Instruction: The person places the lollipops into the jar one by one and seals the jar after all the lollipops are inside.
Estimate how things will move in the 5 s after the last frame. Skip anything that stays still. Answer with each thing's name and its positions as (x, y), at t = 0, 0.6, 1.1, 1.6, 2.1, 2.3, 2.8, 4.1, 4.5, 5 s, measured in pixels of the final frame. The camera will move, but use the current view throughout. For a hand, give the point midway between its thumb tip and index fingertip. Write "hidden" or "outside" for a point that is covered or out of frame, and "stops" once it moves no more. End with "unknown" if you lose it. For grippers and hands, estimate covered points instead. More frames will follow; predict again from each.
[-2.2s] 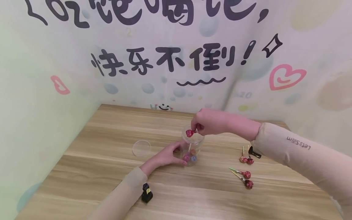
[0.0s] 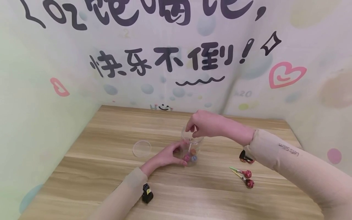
dark red lollipop: (251, 161) (251, 161) (251, 161) (251, 161) (251, 161) (251, 161) (251, 161) (250, 159) (250, 156) (242, 142)
right hand: (191, 134) (201, 126) (216, 130) (229, 140) (239, 152) (242, 154) (248, 154) (253, 160) (254, 158) (246, 144)

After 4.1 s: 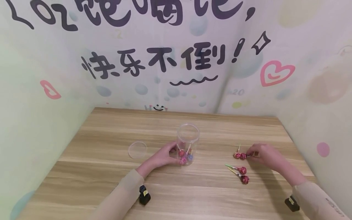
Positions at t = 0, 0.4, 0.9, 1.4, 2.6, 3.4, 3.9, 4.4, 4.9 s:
dark red lollipop: (244, 156) (244, 153) (236, 140) (219, 125) (186, 132) (185, 139) (184, 140) (184, 151) (184, 151)
right hand: (247, 157) (248, 155) (240, 141) (224, 127) (193, 128) (191, 133) (190, 135) (188, 133) (191, 131)

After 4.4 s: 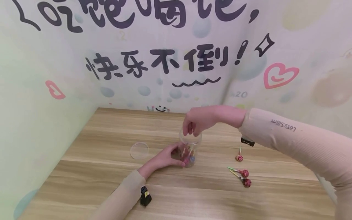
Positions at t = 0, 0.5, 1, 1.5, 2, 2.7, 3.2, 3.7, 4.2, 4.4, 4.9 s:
red and orange lollipop: (239, 157) (239, 157) (239, 157) (239, 157) (239, 157) (239, 157) (239, 157) (238, 157) (235, 155) (234, 154) (232, 148)
right hand: (190, 135) (193, 132) (203, 124) (222, 124) (236, 136) (240, 147) (238, 153) (238, 155) (237, 155) (238, 154) (237, 148)

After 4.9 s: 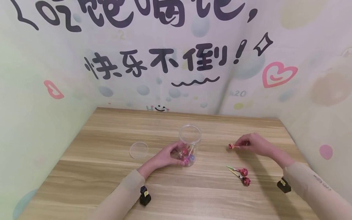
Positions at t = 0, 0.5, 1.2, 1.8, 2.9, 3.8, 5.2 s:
red and orange lollipop: (232, 147) (224, 134) (211, 119) (196, 122) (185, 135) (184, 139) (182, 152)
right hand: (236, 147) (229, 135) (217, 119) (203, 121) (191, 132) (189, 135) (203, 126)

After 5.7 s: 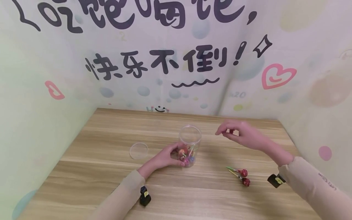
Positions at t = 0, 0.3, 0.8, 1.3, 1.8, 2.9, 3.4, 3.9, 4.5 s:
red lollipop with green stick: (243, 173) (243, 173) (243, 173) (242, 173) (242, 170) (241, 171) (239, 170) (238, 159) (233, 146)
right hand: (219, 135) (223, 147) (231, 160) (233, 170) (237, 168) (242, 169) (242, 169) (242, 161) (236, 146)

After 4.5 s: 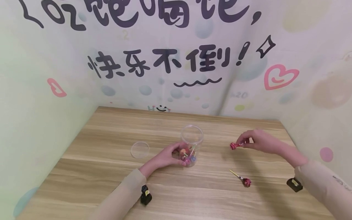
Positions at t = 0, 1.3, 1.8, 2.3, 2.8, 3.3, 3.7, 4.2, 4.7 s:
red lollipop with green stick: (234, 146) (205, 124) (193, 131) (187, 137) (186, 140) (187, 150) stops
right hand: (238, 147) (209, 123) (198, 129) (193, 135) (191, 137) (192, 137) (191, 136) (197, 127) (213, 127)

